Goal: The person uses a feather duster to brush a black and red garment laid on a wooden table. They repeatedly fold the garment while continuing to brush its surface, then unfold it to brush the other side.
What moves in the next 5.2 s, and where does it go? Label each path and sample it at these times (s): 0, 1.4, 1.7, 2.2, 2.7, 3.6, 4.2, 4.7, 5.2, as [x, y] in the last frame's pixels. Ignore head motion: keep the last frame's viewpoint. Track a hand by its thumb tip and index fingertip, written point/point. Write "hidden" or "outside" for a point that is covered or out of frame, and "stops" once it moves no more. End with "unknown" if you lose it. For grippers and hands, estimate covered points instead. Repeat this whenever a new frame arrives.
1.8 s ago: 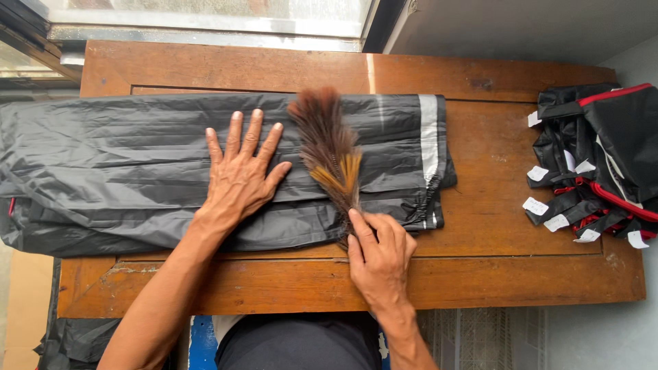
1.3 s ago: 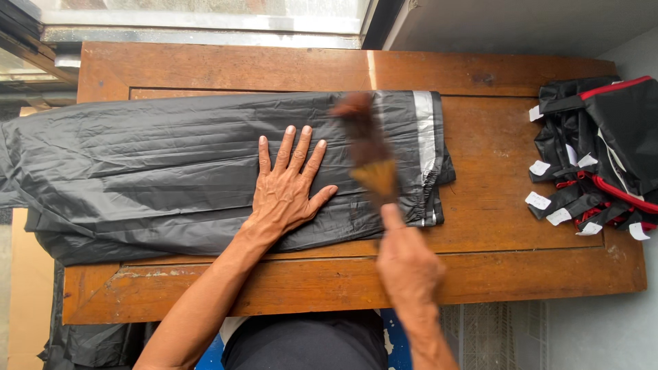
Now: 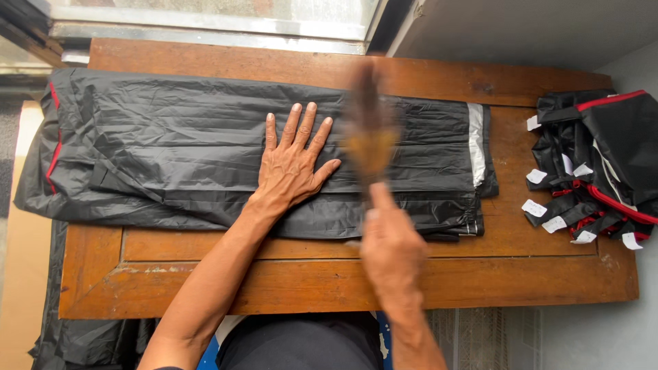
brown feather duster: [370, 144] [472, 162] [525, 158] [499, 162] [408, 145] [352, 146] [251, 211] [258, 207] [301, 165]
left hand: [341, 161]/[331, 119] [355, 158]/[347, 116] [351, 159]/[346, 116] [354, 166]/[353, 124] [320, 164]/[305, 109] [320, 175]/[302, 124] [319, 175]/[303, 124] [324, 178]/[305, 126] [286, 179]/[270, 140]
right hand: [377, 217]/[375, 190] [468, 220]/[469, 198] [452, 217]/[473, 231] [470, 221]/[503, 227] [400, 211]/[427, 182] [374, 202]/[367, 179] [329, 229]/[326, 218] [342, 225]/[340, 222] [325, 229]/[338, 195]

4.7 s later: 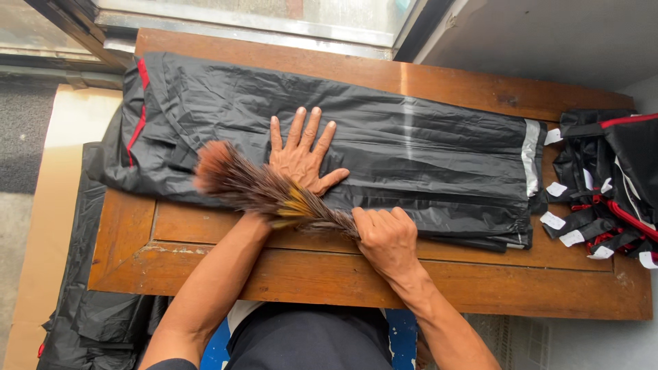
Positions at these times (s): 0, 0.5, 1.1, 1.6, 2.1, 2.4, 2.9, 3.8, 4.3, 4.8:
brown feather duster: [283, 198] [329, 160] [368, 148] [410, 139] [394, 147] [445, 199] [282, 135] [352, 103] [353, 107] [272, 121]
left hand: [348, 175]/[334, 124] [312, 173]/[300, 135] [319, 174]/[305, 128] [322, 175]/[306, 127] [322, 173]/[305, 127] [322, 174]/[304, 127] [311, 174]/[288, 122] [348, 145]/[328, 108] [231, 99]/[217, 66] [178, 89]/[166, 59]
right hand: [362, 222]/[361, 219] [349, 224]/[363, 192] [389, 210]/[384, 189] [403, 195]/[403, 173] [385, 205]/[387, 183] [434, 253]/[438, 244] [296, 212]/[294, 191] [346, 169]/[353, 144] [350, 172]/[358, 150] [274, 185]/[282, 158]

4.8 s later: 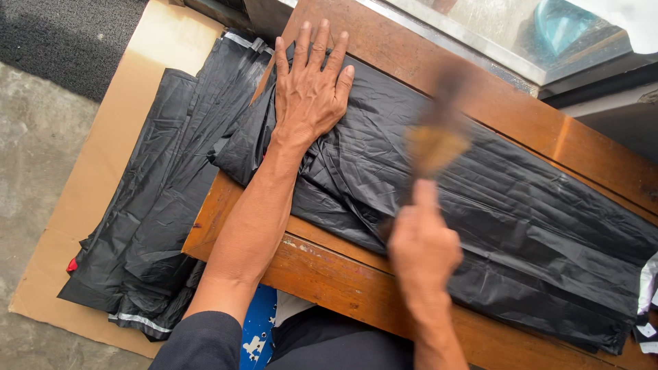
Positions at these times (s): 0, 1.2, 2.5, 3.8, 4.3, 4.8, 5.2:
brown feather duster: [436, 144] [648, 275] outside outside [561, 284] [480, 313] [455, 345]
black and red garment with reflective stripe: [427, 200] [427, 200] [479, 208] [492, 222] [478, 219] [569, 263] [532, 270]
left hand: [346, 72]/[345, 33] [399, 113]/[394, 61] [410, 218]/[381, 158] [389, 197]/[365, 175] [390, 241]/[425, 226] [446, 239]/[445, 242] [402, 280]/[396, 272]
right hand: [414, 213]/[429, 185] [586, 328]/[597, 335] outside [631, 342]/outside [595, 348]/[618, 369] [588, 356]/[586, 367] [551, 356]/outside

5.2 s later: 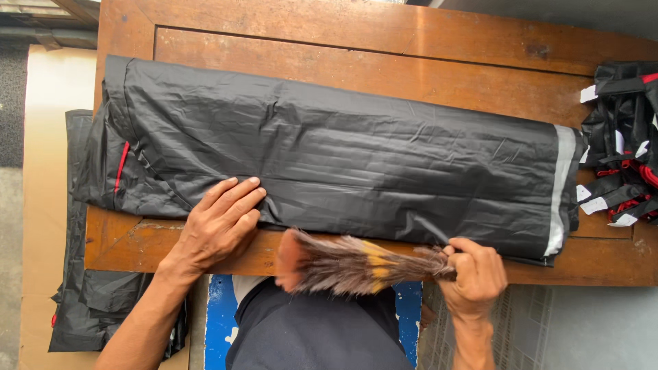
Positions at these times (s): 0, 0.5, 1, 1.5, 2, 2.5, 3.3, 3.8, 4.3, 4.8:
brown feather duster: [365, 265] [355, 262] [341, 244] [425, 148] [493, 130] [470, 132] [359, 138] [389, 129] [471, 121] [441, 130]
black and red garment with reflective stripe: [334, 159] [321, 154] [298, 141] [316, 138] stops
left hand: [260, 218]/[257, 213] [261, 221]/[263, 207] [390, 223]/[399, 167] [419, 224]/[422, 193] [421, 220]/[436, 190] [422, 218]/[437, 192] [383, 190]/[365, 130] [381, 195]/[368, 129] [387, 192]/[371, 122] [294, 185]/[244, 115]
right hand: [450, 242]/[454, 267] [415, 236]/[437, 249] [400, 215]/[423, 232] [437, 218]/[444, 190] [489, 204]/[490, 182] [472, 207]/[474, 184] [396, 204]/[392, 178] [419, 197]/[413, 173] [462, 188]/[471, 165] [420, 192]/[423, 164]

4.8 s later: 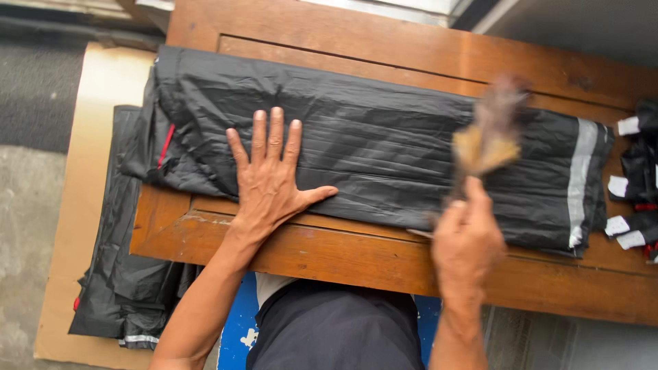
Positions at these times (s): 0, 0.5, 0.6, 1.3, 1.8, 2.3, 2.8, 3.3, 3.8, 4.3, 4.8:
brown feather duster: [485, 149] [479, 137] [527, 146] [190, 121] [238, 129] [424, 180] [395, 206] [432, 173] [505, 120] [543, 131] [575, 133]
black and red garment with reflective stripe: [365, 152] [365, 152] [365, 152] [365, 152] [365, 152] [365, 152] [358, 147] [368, 146] [361, 218] [305, 137] [316, 138]
left hand: [336, 191]/[297, 121] [330, 188]/[288, 119] [331, 187]/[286, 119] [222, 167]/[188, 116] [220, 164]/[188, 114] [308, 219]/[315, 198] [312, 199]/[316, 189] [291, 188]/[295, 177] [240, 164]/[242, 143] [236, 68]/[238, 63] [432, 116]/[421, 64]
right hand: [459, 208]/[464, 180] [466, 192]/[467, 169] [505, 196]/[512, 176] [260, 172]/[242, 148] [292, 180]/[278, 158] [454, 235]/[467, 210] [456, 226]/[459, 212] [512, 213]/[497, 203] [590, 210]/[615, 211] [513, 196]/[535, 192] [529, 191]/[558, 184]

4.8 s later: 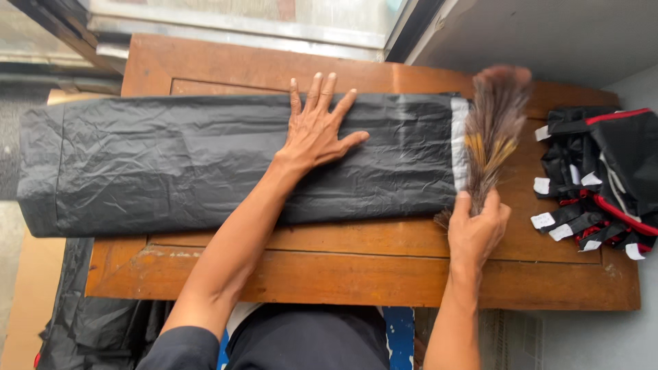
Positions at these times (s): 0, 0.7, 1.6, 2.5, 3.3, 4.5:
brown feather duster: [489, 144] [451, 177] [486, 171] [457, 148] [504, 149] [490, 148]
left hand: [366, 138]/[354, 94] [395, 159]/[393, 123] [404, 154]/[400, 119] [342, 140]/[336, 108] [380, 134]/[376, 104] [333, 126]/[330, 98]
right hand: [462, 197]/[484, 188] [431, 237]/[449, 214] [472, 223]/[477, 198] [450, 196]/[449, 177] [485, 200]/[496, 179] [480, 195]/[481, 175]

